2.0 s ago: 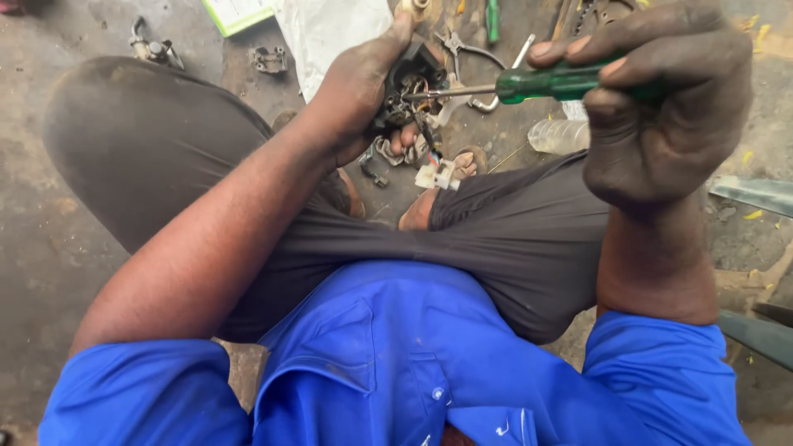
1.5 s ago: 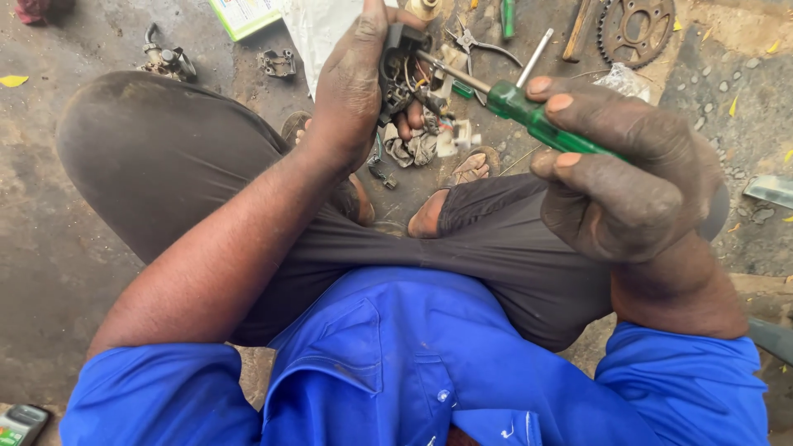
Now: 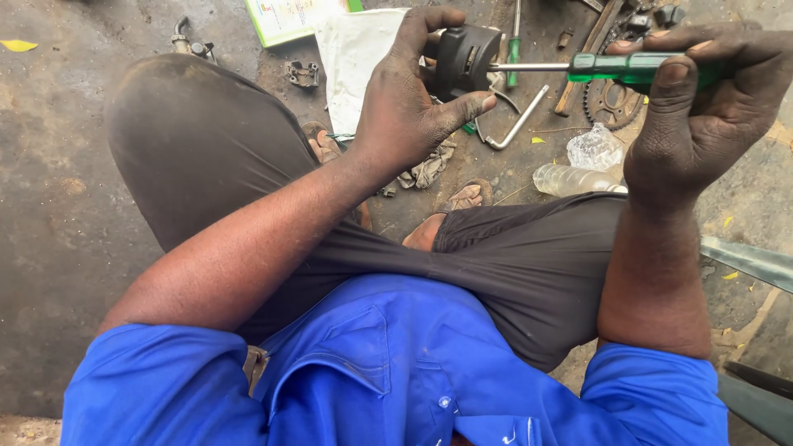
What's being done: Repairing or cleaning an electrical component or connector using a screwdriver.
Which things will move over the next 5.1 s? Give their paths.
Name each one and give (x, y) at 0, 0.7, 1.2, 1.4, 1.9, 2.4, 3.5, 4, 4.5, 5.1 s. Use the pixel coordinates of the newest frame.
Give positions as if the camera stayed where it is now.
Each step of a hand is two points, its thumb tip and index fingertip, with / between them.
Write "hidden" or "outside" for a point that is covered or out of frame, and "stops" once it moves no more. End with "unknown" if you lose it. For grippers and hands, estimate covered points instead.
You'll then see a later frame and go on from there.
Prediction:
large green-handled screwdriver: (607, 68) (533, 123) (532, 192) (534, 192) (522, 166) (498, 143) (525, 145) (531, 144) (534, 135) (539, 125)
black plastic switch housing: (463, 62) (414, 67) (429, 104) (427, 104) (412, 87) (421, 85) (405, 90) (414, 92) stops
switch wiring harness with white plastic connectors: hidden (462, 62) (463, 109) (464, 109) (459, 93) (445, 92) stops
left hand: (491, 101)/(459, 16) (428, 30)/(424, 12) (441, 45)/(469, 65) (437, 47)/(471, 66) (419, 43)/(458, 48) (424, 37)/(434, 54) (406, 36)/(433, 60) (411, 38)/(450, 59) (398, 31)/(437, 56) (408, 35)/(441, 55)
right hand: (670, 69)/(699, 60) (535, 149)/(577, 120) (528, 248)/(579, 224) (534, 252)/(588, 236) (526, 217)/(571, 199) (498, 156)/(484, 123) (528, 171)/(561, 152) (539, 163)/(573, 147) (556, 160)/(620, 117) (545, 155)/(632, 89)

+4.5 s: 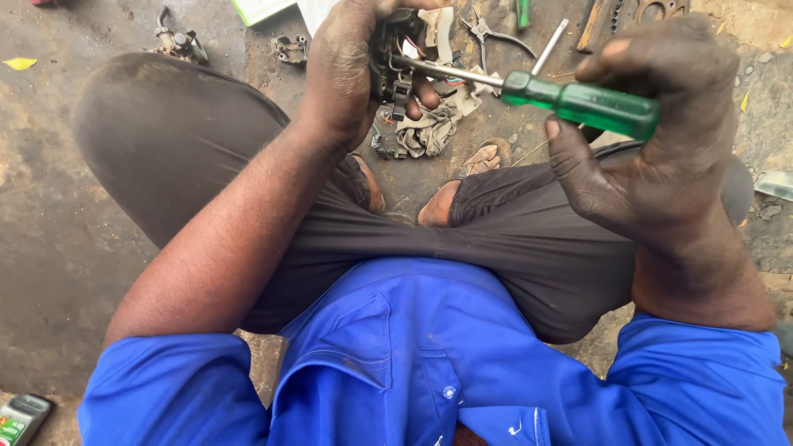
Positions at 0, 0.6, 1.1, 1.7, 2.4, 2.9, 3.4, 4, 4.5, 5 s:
large green-handled screwdriver: (533, 90) (534, 79) (537, 81) (536, 71) (535, 70) (564, 95) (502, 104) (483, 124) (509, 116) (510, 115)
black plastic switch housing: (394, 56) (390, 55) (393, 53) (391, 53) (390, 52) (410, 66) (440, 103) (431, 104) (429, 89) (424, 90)
switch wiring harness with white plastic connectors: (430, 56) (430, 55) (434, 55) (432, 53) (434, 51) (450, 65) (463, 85) (452, 92) stops
left hand: outside/(417, 11) outside/(421, 8) outside/(420, 7) outside/(416, 12) outside/(420, 3) outside/(435, 23) (447, 46)/(453, 63) (445, 34)/(448, 59) (436, 18)/(447, 52) (447, 12)/(445, 56)
right hand: (563, 117)/(636, 55) (547, 113)/(647, 16) (562, 101)/(643, 20) (584, 94)/(634, 24) (569, 96)/(652, 3) (519, 93)/(539, 56) (451, 127)/(480, 80) (448, 118)/(463, 104) (461, 110)/(475, 101) (465, 111)/(479, 104)

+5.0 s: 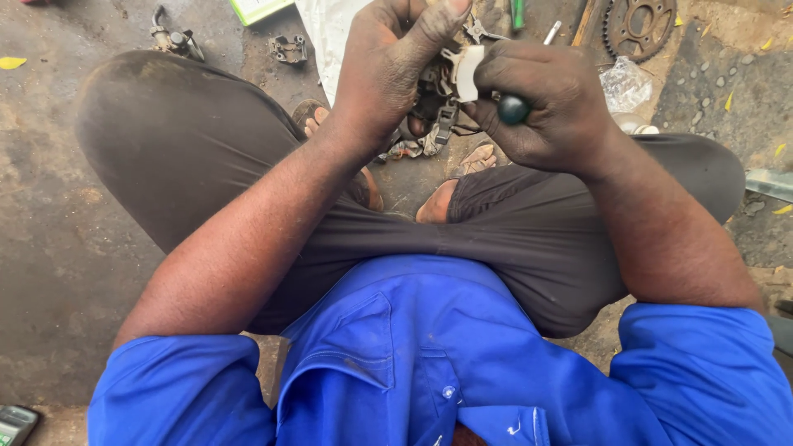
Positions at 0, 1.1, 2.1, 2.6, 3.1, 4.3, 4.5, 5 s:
large green-handled screwdriver: (512, 109) (499, 114) (533, 92) (572, 83) (580, 66) (553, 52) (545, 58) (571, 79)
black plastic switch housing: (431, 82) (419, 84) (429, 57) (405, 42) (425, 185) stops
switch wiring harness with white plastic connectors: (458, 84) (451, 81) (471, 72) (494, 78) (509, 77) (489, 75) (481, 73) (483, 68)
left hand: (452, 3)/(448, 48) (433, 6)/(441, 29) outside/(449, 16) outside/(419, 13) (447, 130)/(437, 112) (460, 62)/(464, 69) (454, 44)/(453, 72) (468, 55)/(473, 26)
right hand: (467, 105)/(481, 98) (460, 97)/(474, 98) (484, 90)/(504, 87) (514, 91)/(536, 85) (527, 87)/(546, 69) (508, 76)/(511, 75) (499, 75)/(505, 80) (514, 77)/(516, 64)

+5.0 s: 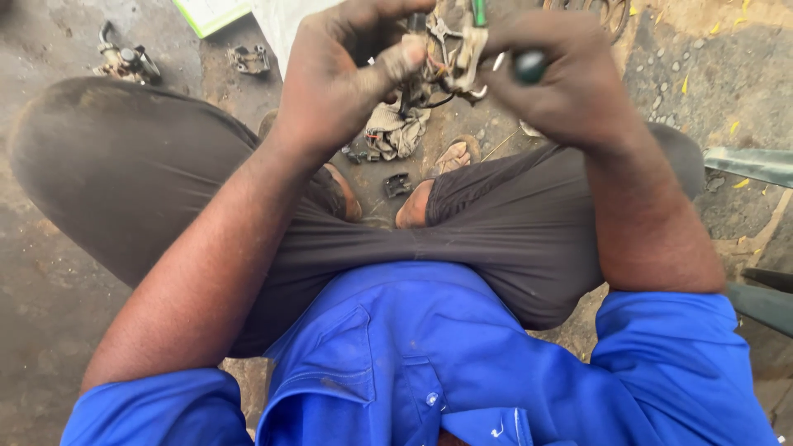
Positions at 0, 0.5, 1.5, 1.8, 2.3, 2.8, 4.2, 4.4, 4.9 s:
large green-handled screwdriver: (529, 66) (529, 74) (515, 73) (517, 66) (497, 79) (491, 81) (495, 76) (493, 77) (501, 62)
switch wiring harness with white plastic connectors: (440, 62) (446, 100) (442, 124) (450, 114) (444, 123) (444, 121) (437, 98) (440, 98) (441, 91)
left hand: (421, 49)/(425, 20) (453, 118)/(431, 2) (429, 89)/(436, 53) (439, 88)/(435, 76) (437, 95)/(425, 81) (434, 92)/(420, 80) (426, 71)/(413, 69) (429, 72)/(416, 69) (432, 67)/(413, 65)
right hand: (473, 68)/(474, 55) (473, 90)/(457, 56) (456, 93)/(459, 73) (457, 79)/(472, 66) (444, 84)/(459, 71) (442, 82)/(453, 70) (432, 90)/(436, 48) (435, 87)/(437, 49) (441, 70)/(447, 45)

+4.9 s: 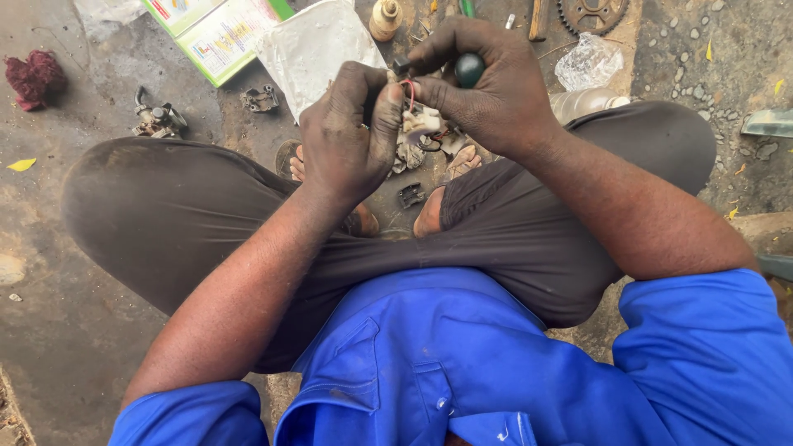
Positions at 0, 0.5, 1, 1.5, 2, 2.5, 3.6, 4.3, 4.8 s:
large green-handled screwdriver: (468, 69) (457, 86) (462, 80) (464, 91) (469, 98) (464, 98) (462, 74) (455, 83) (455, 92)
switch wiring harness with white plastic connectors: (415, 107) (412, 102) (414, 114) (416, 128) (417, 138) (415, 138) (405, 108) (406, 107) (407, 116)
left hand: (401, 87)/(386, 88) (397, 84)/(381, 76) (415, 118)/(398, 95) (420, 144)/(410, 113) (421, 151)/(407, 122) (421, 153)/(402, 127) (391, 89)/(387, 64) (388, 82)/(385, 62) (390, 86)/(385, 78)
right hand: (412, 88)/(414, 64) (406, 113)/(407, 76) (421, 101)/(423, 90) (430, 116)/(426, 107) (432, 146)/(427, 119) (431, 143)/(432, 122) (413, 93)/(408, 86) (408, 91)/(409, 70) (409, 95)/(406, 73)

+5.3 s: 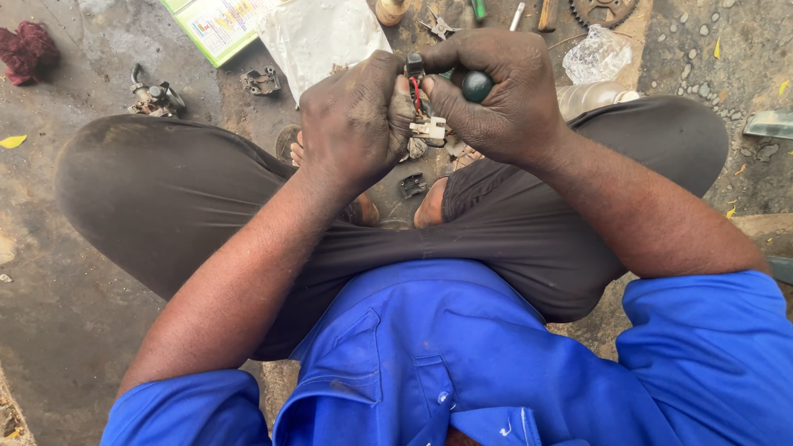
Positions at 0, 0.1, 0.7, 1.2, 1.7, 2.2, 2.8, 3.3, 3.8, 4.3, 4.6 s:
large green-handled screwdriver: (476, 85) (476, 84) (469, 95) (479, 93) (485, 83) (483, 74) (481, 62) (445, 82) (457, 88) (490, 91) (493, 88)
switch wiring harness with white plastic connectors: (421, 109) (423, 112) (422, 111) (430, 111) (435, 99) (435, 95) (408, 56) (412, 58) (422, 64) (432, 73) (439, 68)
left hand: (410, 76)/(400, 73) (411, 76)/(405, 71) (405, 69)/(396, 72) (409, 70)/(410, 70) (405, 66)/(425, 62) (399, 57)/(425, 82) (372, 31)/(393, 43) (384, 39)/(394, 50) (388, 43)/(400, 66) (400, 59)/(415, 77) (401, 61)/(432, 51)
right hand: (429, 86)/(431, 64) (430, 87)/(430, 63) (418, 94)/(422, 66) (416, 92)/(428, 69) (420, 75)/(430, 63) (426, 67)/(424, 62) (417, 72)/(435, 3) (413, 89)/(420, 17) (411, 79)/(423, 21) (419, 90)/(440, 54) (429, 80)/(465, 53)

